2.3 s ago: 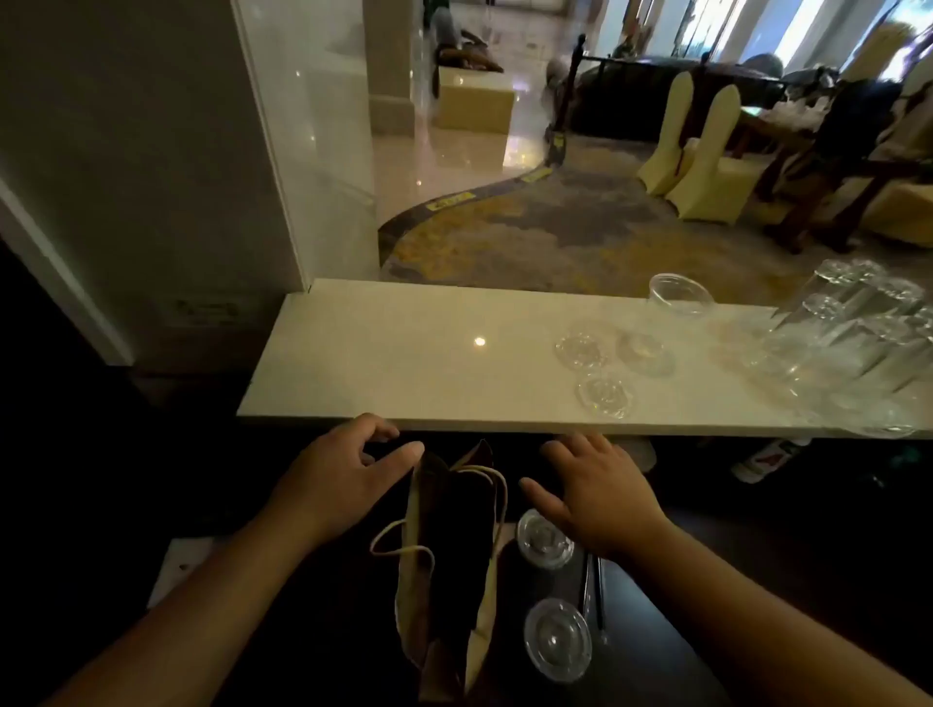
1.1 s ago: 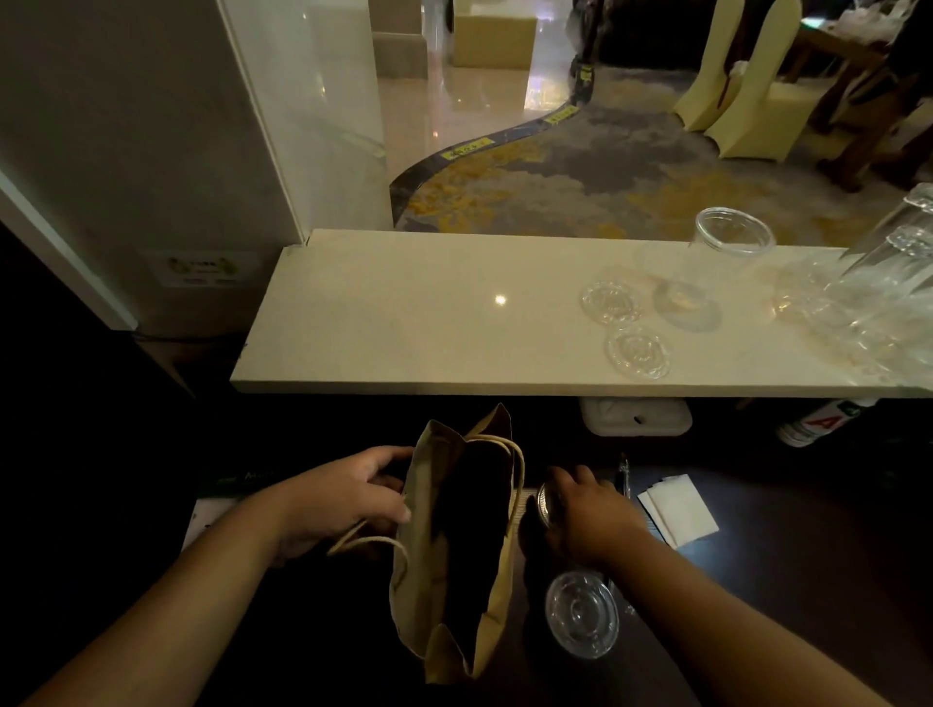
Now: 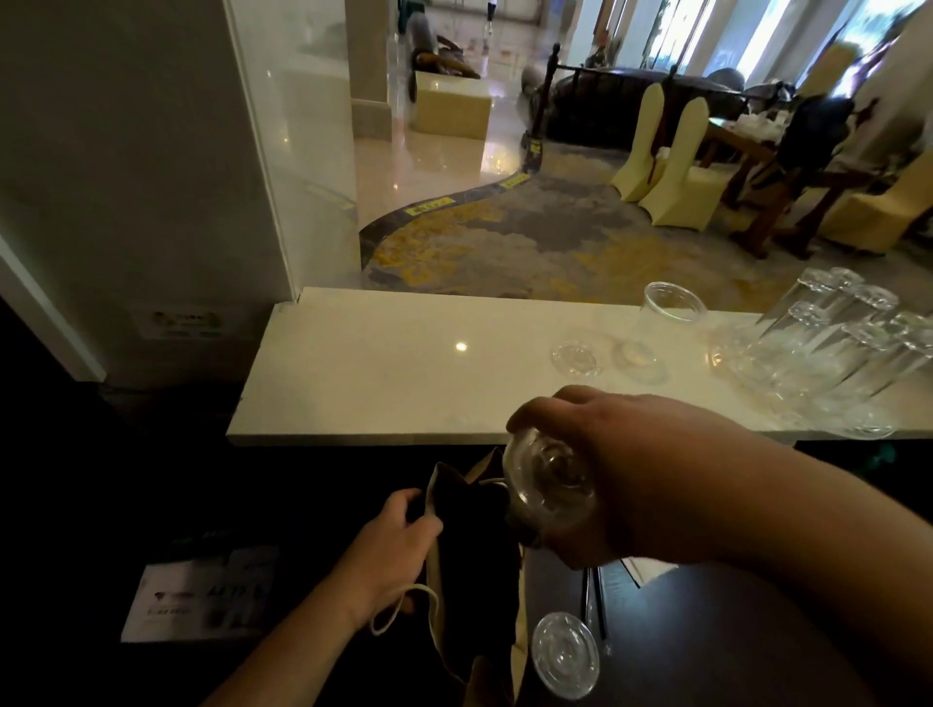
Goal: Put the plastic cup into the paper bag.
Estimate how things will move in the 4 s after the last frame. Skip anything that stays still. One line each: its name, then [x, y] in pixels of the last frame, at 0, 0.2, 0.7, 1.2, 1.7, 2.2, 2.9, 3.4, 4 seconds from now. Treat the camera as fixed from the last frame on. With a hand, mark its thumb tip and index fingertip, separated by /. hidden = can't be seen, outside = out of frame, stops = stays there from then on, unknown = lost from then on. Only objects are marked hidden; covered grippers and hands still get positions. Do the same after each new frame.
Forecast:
brown paper bag: [478, 580] [471, 622] [472, 619] [474, 591] [463, 587] [486, 581] [475, 569] [479, 564] [475, 573]
clear lidded plastic cup: [548, 481] [475, 531] [455, 532] hidden hidden hidden [458, 530] stops
clear lidded plastic cup: [564, 655] [564, 655] [564, 655] [564, 655] [564, 655] [564, 655] [564, 655] [562, 627] [549, 494]
left hand: [439, 513]/[431, 494] [447, 510]/[433, 496] [442, 521]/[435, 494] [439, 552]/[436, 495] [442, 561]/[431, 503] [441, 537]/[443, 490] [445, 521]/[440, 491] stops
right hand: [550, 558]/[497, 418] [498, 613]/[439, 466] [474, 573]/[454, 488] [454, 557]/[445, 522] [430, 546]/[432, 529] [454, 545]/[449, 530] [565, 633]/[563, 557] [574, 671]/[564, 586] [560, 569]/[521, 433]

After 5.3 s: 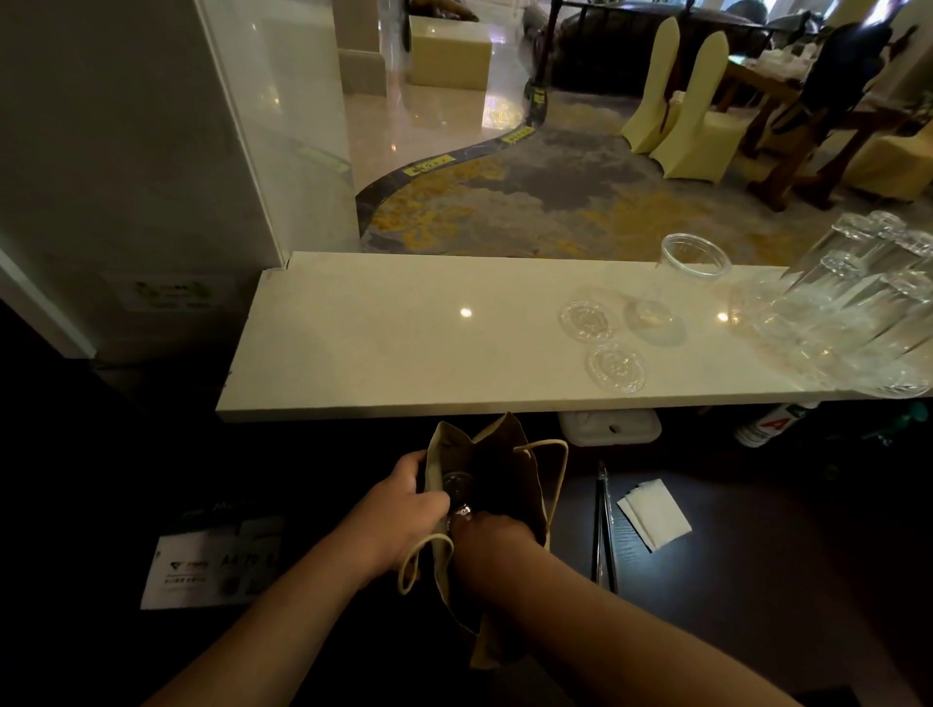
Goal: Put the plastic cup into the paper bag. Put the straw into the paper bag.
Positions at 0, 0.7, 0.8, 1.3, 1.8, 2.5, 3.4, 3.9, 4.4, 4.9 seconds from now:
brown paper bag: [488, 525] [490, 529] [490, 528] [494, 523] [483, 546] [479, 542] [475, 543] [483, 543] [483, 548] [464, 561]
black wrapped straw: [609, 536] [609, 536] [609, 536] [609, 536] [609, 536] [609, 536] [618, 509] [633, 455] [599, 323] [466, 438]
left hand: [443, 495]/[438, 449] [447, 506]/[438, 456] [449, 506]/[439, 457] [451, 495]/[438, 460] [441, 483]/[442, 471] [445, 483]/[439, 471] [435, 492]/[434, 477] [445, 484]/[440, 465] [439, 488]/[437, 468] [452, 469]/[435, 465]
right hand: [460, 556]/[458, 519] [457, 559]/[462, 520] [456, 561]/[460, 518] [467, 570]/[462, 537] [591, 427]/[604, 442] [609, 550]/[614, 553] [601, 543]/[610, 552] [598, 484]/[609, 492] [558, 360]/[539, 352] [448, 464]/[456, 480]

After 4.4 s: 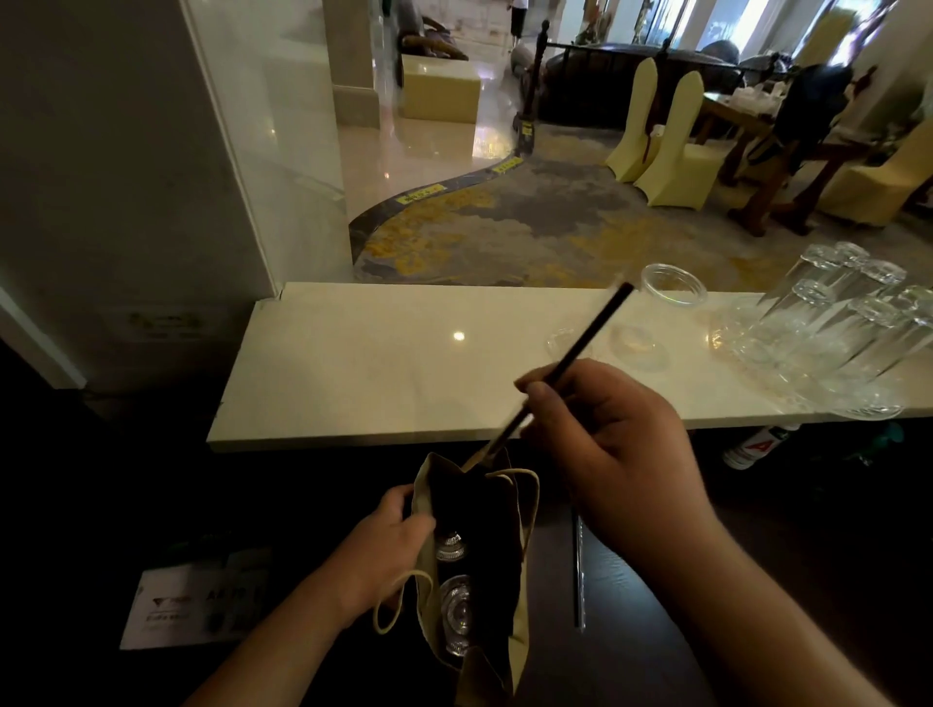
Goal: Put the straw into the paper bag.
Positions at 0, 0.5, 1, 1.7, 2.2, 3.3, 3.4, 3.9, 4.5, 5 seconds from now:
brown paper bag: [472, 577] [454, 591] [443, 582] [462, 589] [458, 578] [465, 573] [465, 571] [462, 575] [459, 566] [470, 561]
black wrapped straw: [555, 373] [453, 468] [432, 526] hidden hidden [467, 555] [467, 555] [467, 555] hidden hidden
black wrapped straw: [579, 566] [579, 566] [579, 566] [579, 566] [579, 566] [579, 566] [579, 566] [594, 554] [605, 515] [646, 411]
left hand: [428, 516]/[427, 497] [441, 497]/[424, 493] [434, 510]/[424, 490] [428, 513]/[423, 487] [421, 518]/[418, 489] [430, 515]/[427, 495] [429, 518]/[427, 497] [430, 521]/[426, 502] [422, 520]/[422, 502] [433, 511]/[432, 491]
right hand: [537, 392]/[520, 385] [436, 493]/[444, 509] [424, 560]/[422, 522] [447, 536]/[446, 536] [449, 534]/[452, 530] [588, 532]/[592, 534] [587, 547]/[591, 544] [577, 566]/[580, 560] [578, 558]/[589, 552] [587, 441]/[587, 447]

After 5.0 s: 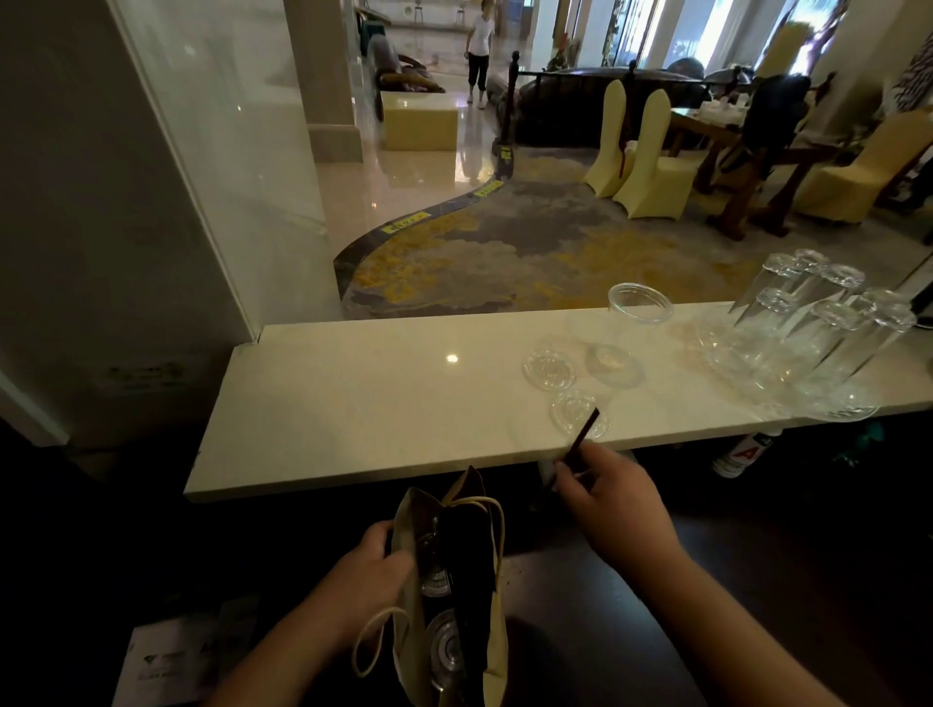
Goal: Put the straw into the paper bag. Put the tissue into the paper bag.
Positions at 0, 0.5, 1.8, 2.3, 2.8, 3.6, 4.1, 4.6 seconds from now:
brown paper bag: [452, 598] [452, 602] [442, 618] [446, 617] [444, 618] [447, 627] [446, 606] [453, 602]
black wrapped straw: [570, 452] [498, 405] hidden hidden hidden hidden [453, 612] [453, 612]
right hand: [559, 468]/[559, 474] [495, 402]/[489, 420] [434, 572]/[435, 568] [431, 586]/[443, 562] [440, 584]/[450, 565] [413, 528]/[429, 529] [555, 467]/[588, 501] [599, 548]/[603, 536]

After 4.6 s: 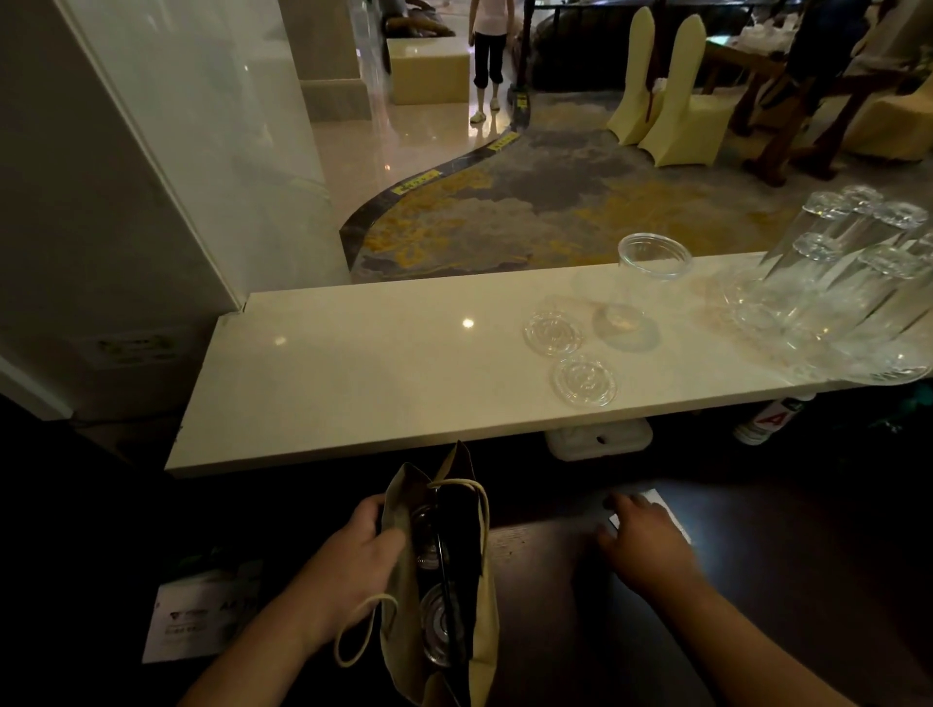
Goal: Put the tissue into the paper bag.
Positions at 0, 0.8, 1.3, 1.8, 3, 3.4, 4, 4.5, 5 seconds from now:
brown paper bag: [440, 580] [436, 587] [432, 588] [429, 589] [436, 589] [433, 591] [431, 606] [436, 597] [431, 595]
white folded tissue: [659, 510] [643, 523] [557, 548] [542, 551] [533, 467] [400, 443] [390, 549] [415, 569] [431, 582]
left hand: [401, 531]/[406, 508] [401, 535]/[405, 513] [396, 539]/[400, 513] [392, 541]/[396, 512] [396, 532]/[395, 507] [389, 539]/[393, 511] [400, 527]/[392, 500] [397, 529]/[388, 499] [387, 532]/[381, 500]
right hand: [604, 520]/[609, 508] [608, 578]/[607, 526] [544, 615]/[539, 572] [557, 568]/[562, 517] [561, 468]/[562, 470] [440, 451]/[442, 450] [416, 548]/[415, 519] [436, 564]/[431, 549] [437, 560]/[431, 551]

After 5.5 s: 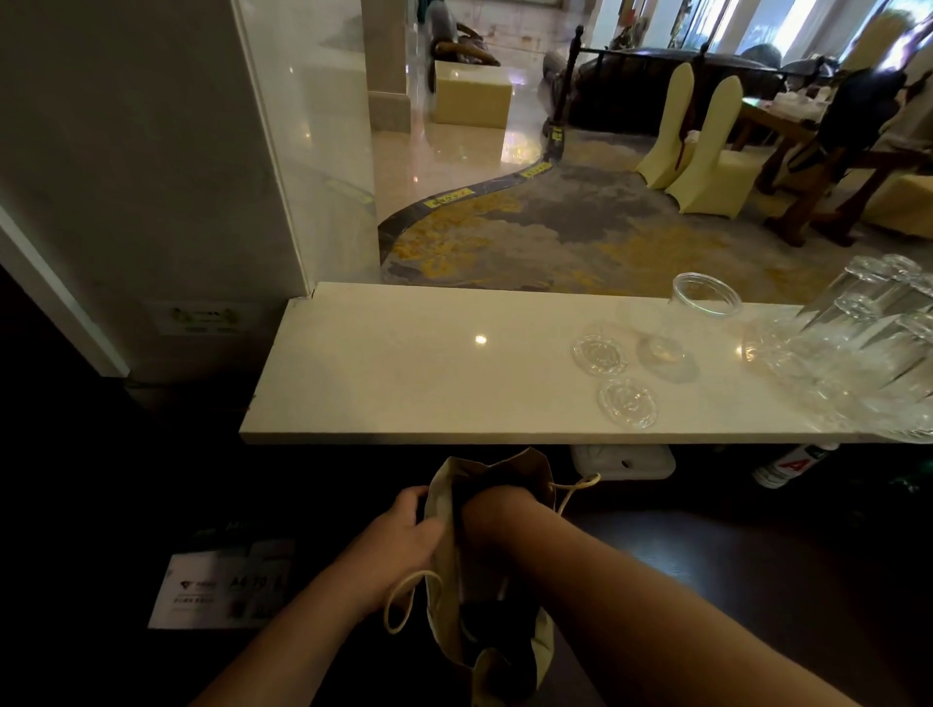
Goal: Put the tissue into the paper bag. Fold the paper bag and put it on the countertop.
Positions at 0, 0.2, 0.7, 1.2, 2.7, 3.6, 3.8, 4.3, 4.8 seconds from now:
brown paper bag: [485, 586] [485, 585] [490, 584] [491, 583] [502, 556] [494, 578] stops
left hand: [442, 514]/[431, 484] [445, 512]/[432, 484] [470, 536]/[444, 494] [429, 588]/[411, 589] [444, 482]/[441, 476] [444, 545]/[433, 527] [443, 531]/[428, 536] [448, 529]/[420, 541] [439, 529]/[425, 531]
right hand: [471, 536]/[471, 520] [472, 539]/[467, 522] [478, 456]/[471, 426] [537, 459]/[533, 460] [588, 509]/[602, 522] [569, 558]/[561, 522] [563, 532]/[582, 527] [547, 529]/[560, 529] [557, 527]/[570, 525]

